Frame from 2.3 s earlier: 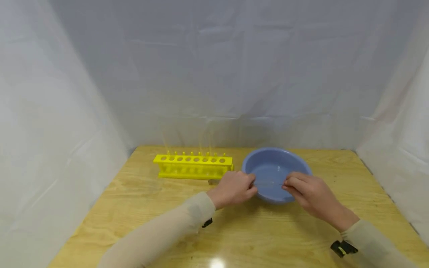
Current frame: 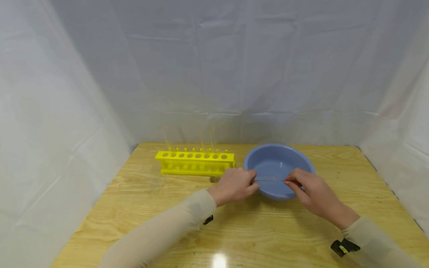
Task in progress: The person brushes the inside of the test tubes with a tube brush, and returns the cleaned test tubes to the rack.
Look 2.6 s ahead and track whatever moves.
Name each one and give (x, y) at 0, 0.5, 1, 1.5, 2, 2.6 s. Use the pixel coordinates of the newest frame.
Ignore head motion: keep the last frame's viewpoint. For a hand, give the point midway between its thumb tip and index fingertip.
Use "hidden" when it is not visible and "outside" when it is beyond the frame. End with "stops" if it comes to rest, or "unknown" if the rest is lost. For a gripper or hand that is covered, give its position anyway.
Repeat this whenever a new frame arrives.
wire tube brush with brown bristles: (257, 179) (257, 178) (256, 178) (259, 179) (278, 176) hidden
clear glass test tube: (243, 179) (242, 179) (242, 178) (242, 178) (227, 178) hidden
left hand: (246, 182) (246, 181) (245, 181) (245, 182) (232, 181) unknown
right hand: (277, 182) (278, 182) (280, 180) (285, 179) (313, 175) unknown

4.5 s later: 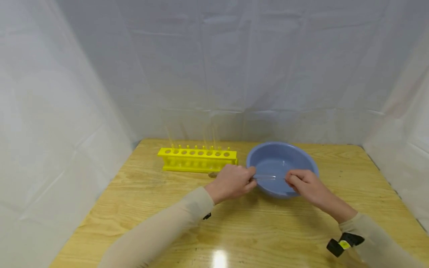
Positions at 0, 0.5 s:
wire tube brush with brown bristles: (255, 176) (266, 173)
clear glass test tube: (242, 176) (232, 174)
right hand: (282, 179) (300, 174)

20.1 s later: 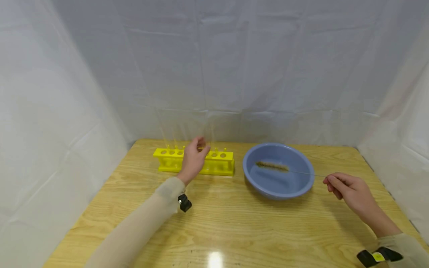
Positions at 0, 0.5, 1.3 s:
clear glass test tube: (200, 142) (200, 140) (199, 122)
left hand: (203, 141) (202, 140) (197, 122)

